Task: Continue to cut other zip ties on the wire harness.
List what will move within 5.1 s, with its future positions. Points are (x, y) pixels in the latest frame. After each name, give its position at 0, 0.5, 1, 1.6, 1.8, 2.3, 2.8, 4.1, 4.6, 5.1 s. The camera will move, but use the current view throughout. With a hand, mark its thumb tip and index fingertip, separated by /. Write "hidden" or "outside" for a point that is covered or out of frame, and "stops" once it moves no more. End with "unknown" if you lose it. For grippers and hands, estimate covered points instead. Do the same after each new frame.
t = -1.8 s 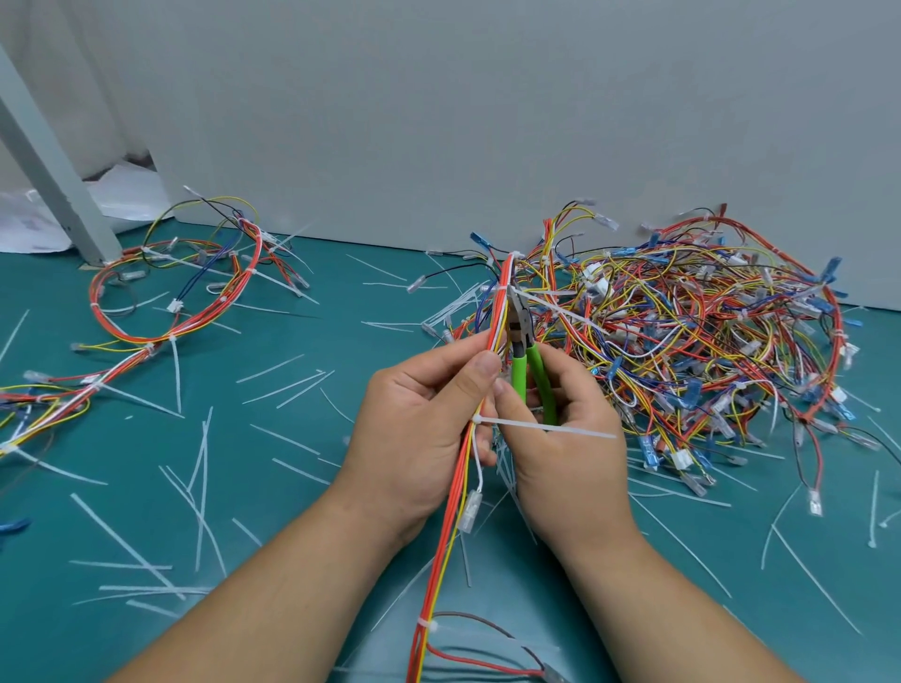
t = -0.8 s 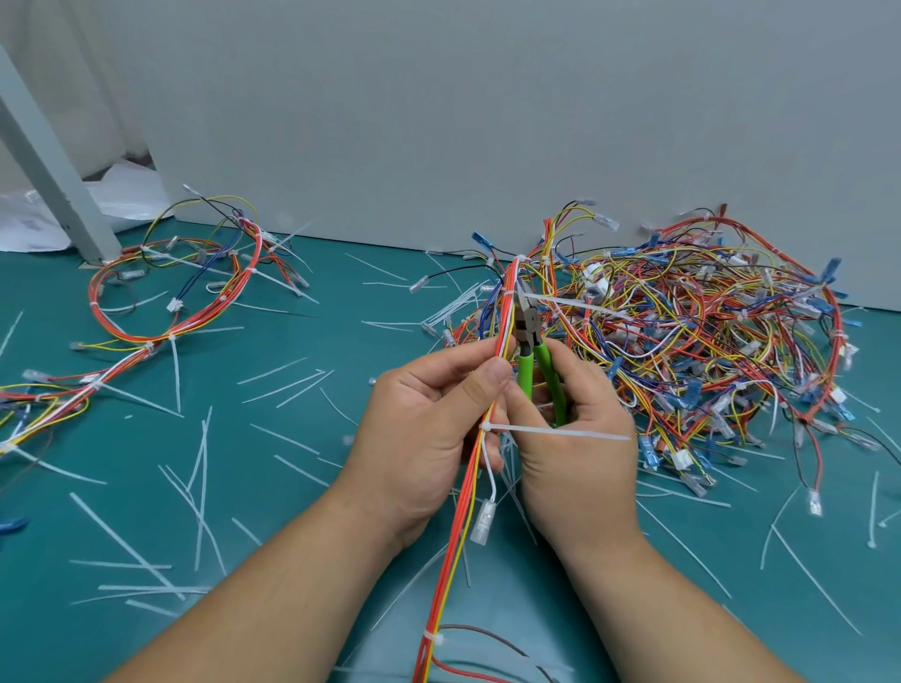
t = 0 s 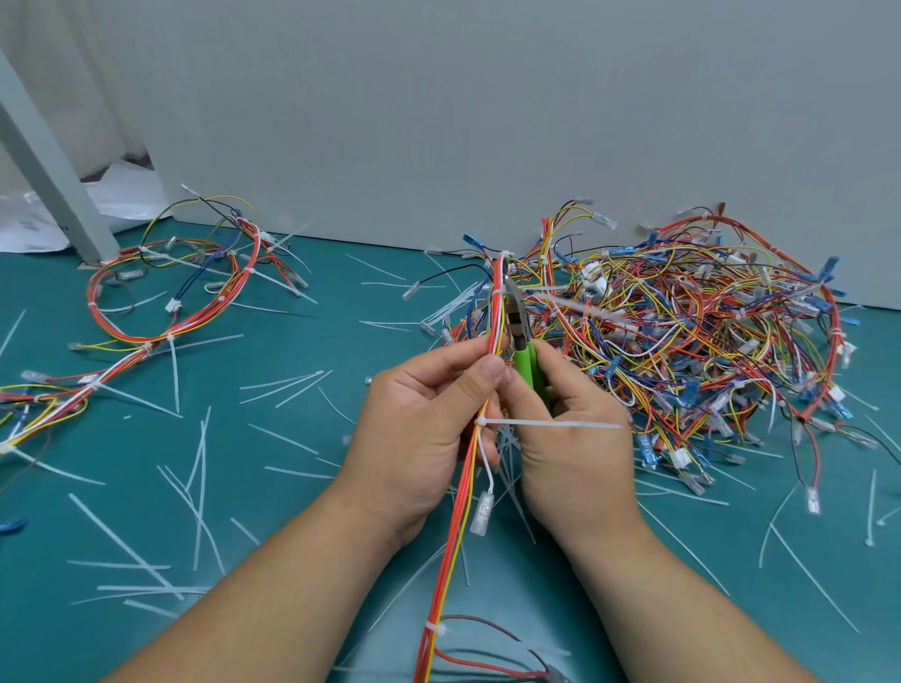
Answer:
green-handled cutting pliers: (524, 352) (554, 365) (526, 364) (536, 363) (541, 361) (566, 357) (584, 358) (518, 384) (503, 375) (512, 373)
red and yellow wire harness: (487, 380) (475, 368) (476, 361) (488, 360) (492, 358) (490, 360) (350, 310) (424, 310) (452, 317) (480, 322)
left hand: (499, 368)/(510, 342) (491, 360)/(476, 365) (474, 356)/(495, 345) (480, 371)/(515, 333) (480, 384)/(509, 323) (484, 383)/(497, 347) (345, 285)/(344, 259) (423, 319)/(450, 304) (451, 334)/(462, 311) (468, 355)/(488, 317)
right hand: (499, 367)/(506, 391) (521, 384)/(503, 360) (511, 390)/(473, 356) (527, 378)/(487, 344) (532, 374)/(491, 337) (562, 362)/(515, 325) (571, 357)/(542, 318) (480, 421)/(506, 343) (470, 410)/(500, 353) (479, 405)/(509, 343)

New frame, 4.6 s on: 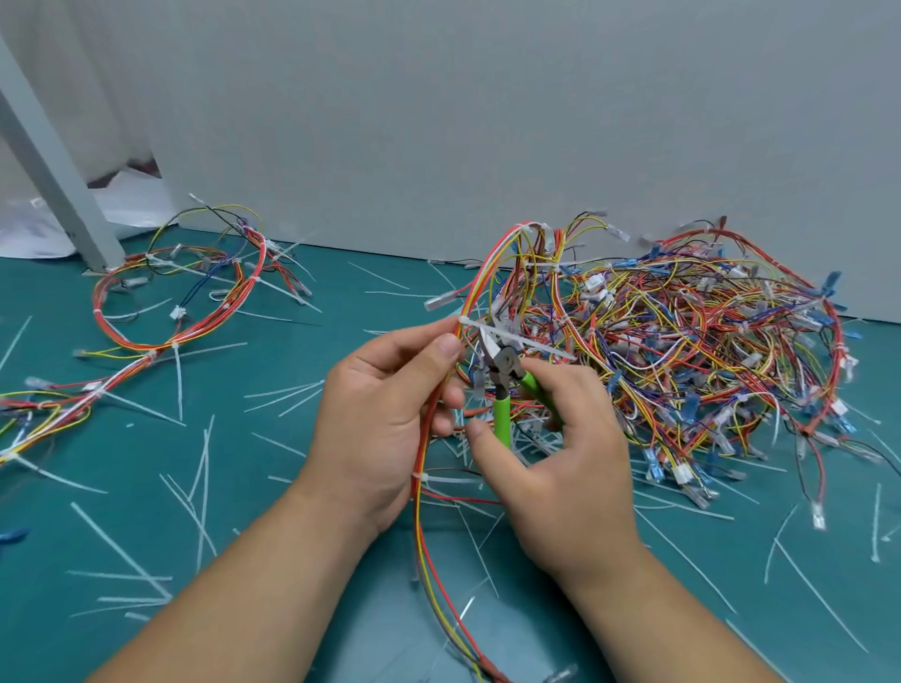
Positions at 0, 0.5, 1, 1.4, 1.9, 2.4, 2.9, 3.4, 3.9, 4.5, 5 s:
red and yellow wire harness: (459, 330) (487, 335) (491, 335) (488, 334) (488, 332) (489, 339) (493, 343) (493, 343) (492, 342) (494, 339) (490, 326)
left hand: (458, 346)/(469, 323) (474, 367)/(496, 330) (479, 369)/(501, 335) (474, 365)/(497, 332) (478, 364)/(494, 331) (476, 364)/(503, 337) (495, 369)/(506, 364) (499, 370)/(511, 367) (494, 371)/(506, 372) (489, 373)/(503, 357) (485, 371)/(497, 359)
right hand: (476, 422)/(506, 365) (484, 417)/(514, 355) (502, 404)/(537, 327) (499, 399)/(539, 321) (496, 403)/(530, 332) (505, 396)/(511, 361) (511, 389)/(500, 398) (504, 394)/(504, 374) (504, 387)/(495, 387) (483, 414)/(484, 377) (469, 430)/(493, 352)

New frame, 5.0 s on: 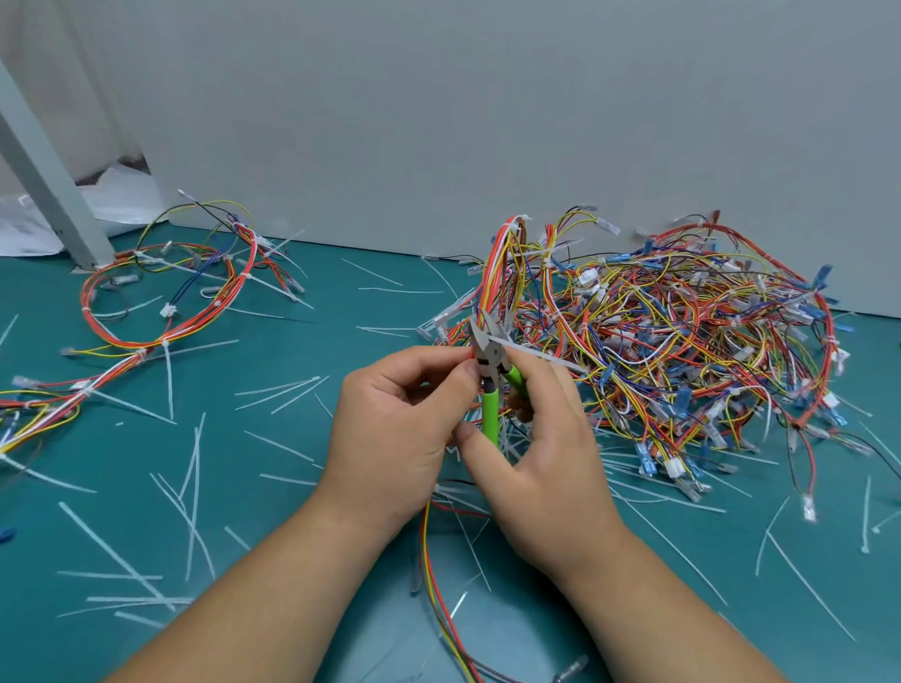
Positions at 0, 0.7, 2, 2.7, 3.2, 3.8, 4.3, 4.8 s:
green-handled cutting pliers: (494, 383) (510, 374) (544, 378) (574, 381) (559, 381) (539, 375) (539, 375) (533, 379)
red and yellow wire harness: (480, 321) (481, 333) (530, 345) (538, 337) (556, 343) (536, 338) (536, 335) (513, 325)
left hand: (476, 366)/(487, 354) (482, 362)/(490, 351) (526, 419)/(482, 362) (459, 354)/(476, 376) (417, 379)/(402, 286) (502, 414)/(514, 376) (500, 399)/(528, 378) (484, 371)/(514, 351)
right hand: (460, 425)/(484, 347) (491, 389)/(490, 360) (547, 365)/(495, 373) (602, 353)/(543, 361) (573, 358)/(519, 376) (555, 362)/(501, 362) (553, 363)/(500, 360) (546, 370)/(492, 357)

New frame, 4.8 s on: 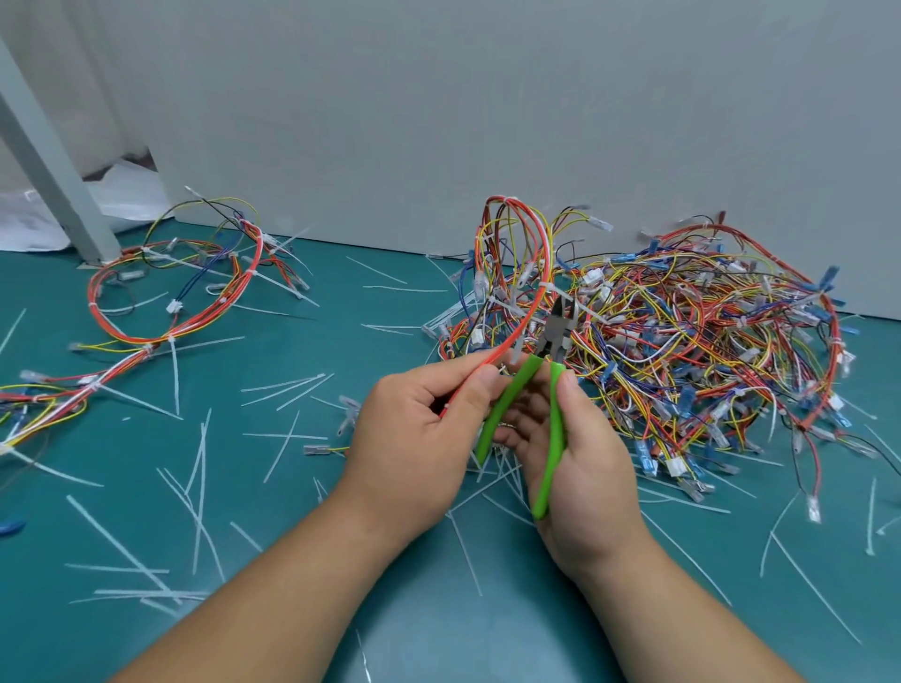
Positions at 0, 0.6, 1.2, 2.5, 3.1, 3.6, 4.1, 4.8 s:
red and yellow wire harness: (521, 324) (542, 333) (545, 334) (542, 334) (545, 336) (542, 334) (532, 323) (524, 318)
left hand: (491, 370)/(522, 350) (512, 389)/(546, 379) (513, 386)/(555, 369) (511, 391)/(544, 393) (511, 392)/(544, 377) (514, 391)/(550, 385) (497, 377)/(538, 361) (499, 369)/(531, 350)
right hand: (553, 369)/(498, 356) (561, 368)/(507, 366) (561, 364)/(505, 363) (557, 357)/(503, 376) (561, 362)/(506, 364) (558, 356)/(506, 385) (551, 373)/(504, 358) (549, 375)/(499, 387)

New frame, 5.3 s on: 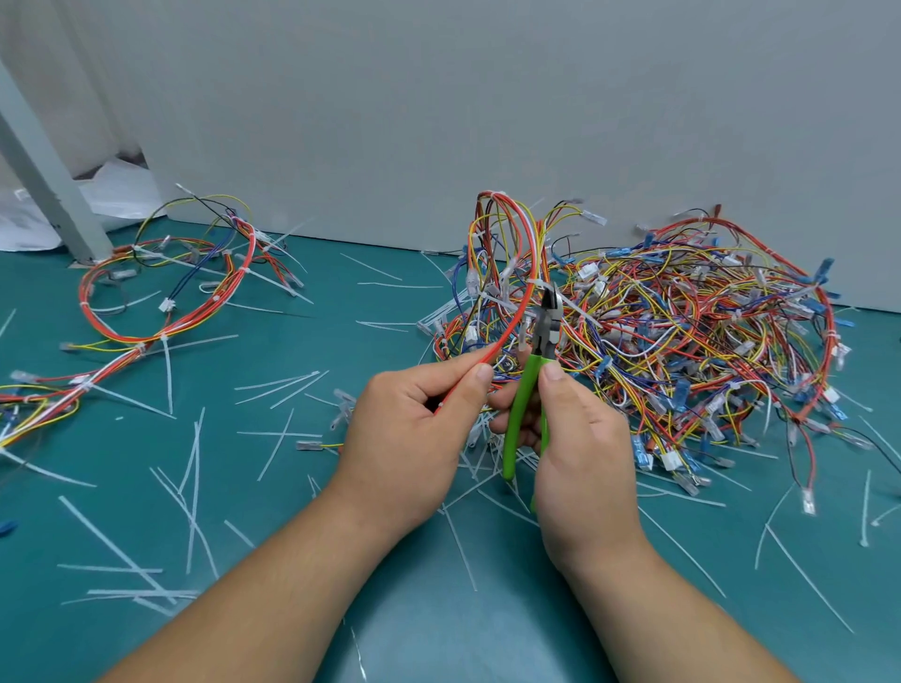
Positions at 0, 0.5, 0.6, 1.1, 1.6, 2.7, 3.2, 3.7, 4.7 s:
green-handled cutting pliers: (535, 370) (532, 372) (533, 373) (531, 372) (534, 372) (548, 377) (574, 374) (531, 381) (535, 381)
red and yellow wire harness: (515, 313) (520, 315) (519, 315) (522, 317) (527, 320) (534, 315) (539, 316) (535, 308) (523, 280)
left hand: (489, 368)/(519, 352) (488, 369)/(510, 344) (490, 372)/(516, 351) (490, 378)/(515, 353) (496, 383)/(525, 358) (494, 373)/(480, 371) (468, 358)/(474, 360) (456, 344)/(456, 335) (446, 337)/(460, 344)
right hand: (554, 364)/(498, 386) (545, 367)/(502, 386) (546, 366)/(498, 390) (549, 366)/(494, 379) (553, 365)/(499, 395) (500, 401)/(492, 351) (528, 384)/(530, 340) (487, 412)/(485, 371) (531, 390)/(492, 357)

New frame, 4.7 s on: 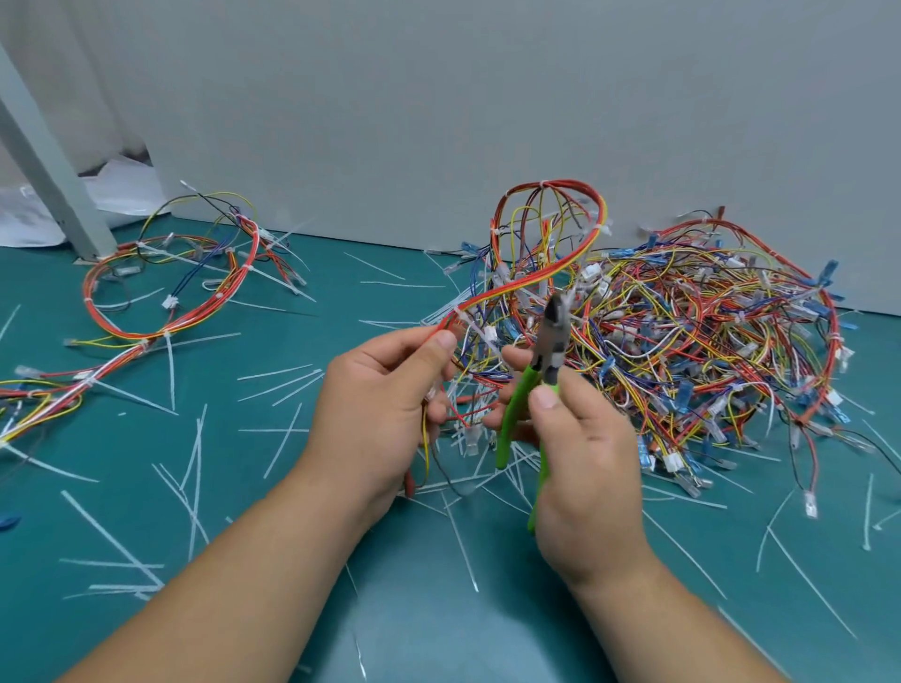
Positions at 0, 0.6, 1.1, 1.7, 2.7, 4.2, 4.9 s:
green-handled cutting pliers: (538, 380) (482, 406) (535, 382) (534, 416) (501, 424) stops
red and yellow wire harness: (527, 279) (524, 280) (552, 311) (530, 306) stops
left hand: (449, 336)/(463, 343) (437, 329)/(442, 346) (498, 375)/(507, 345) (445, 340)/(450, 338) (446, 341)/(454, 328) (444, 339)/(452, 328) (440, 332)/(447, 326)
right hand: (533, 389)/(495, 356) (465, 418)/(456, 387) (534, 380)/(502, 354) (537, 386)/(466, 401) (500, 399)/(435, 416) (502, 409)/(431, 424) (506, 405)/(433, 419)

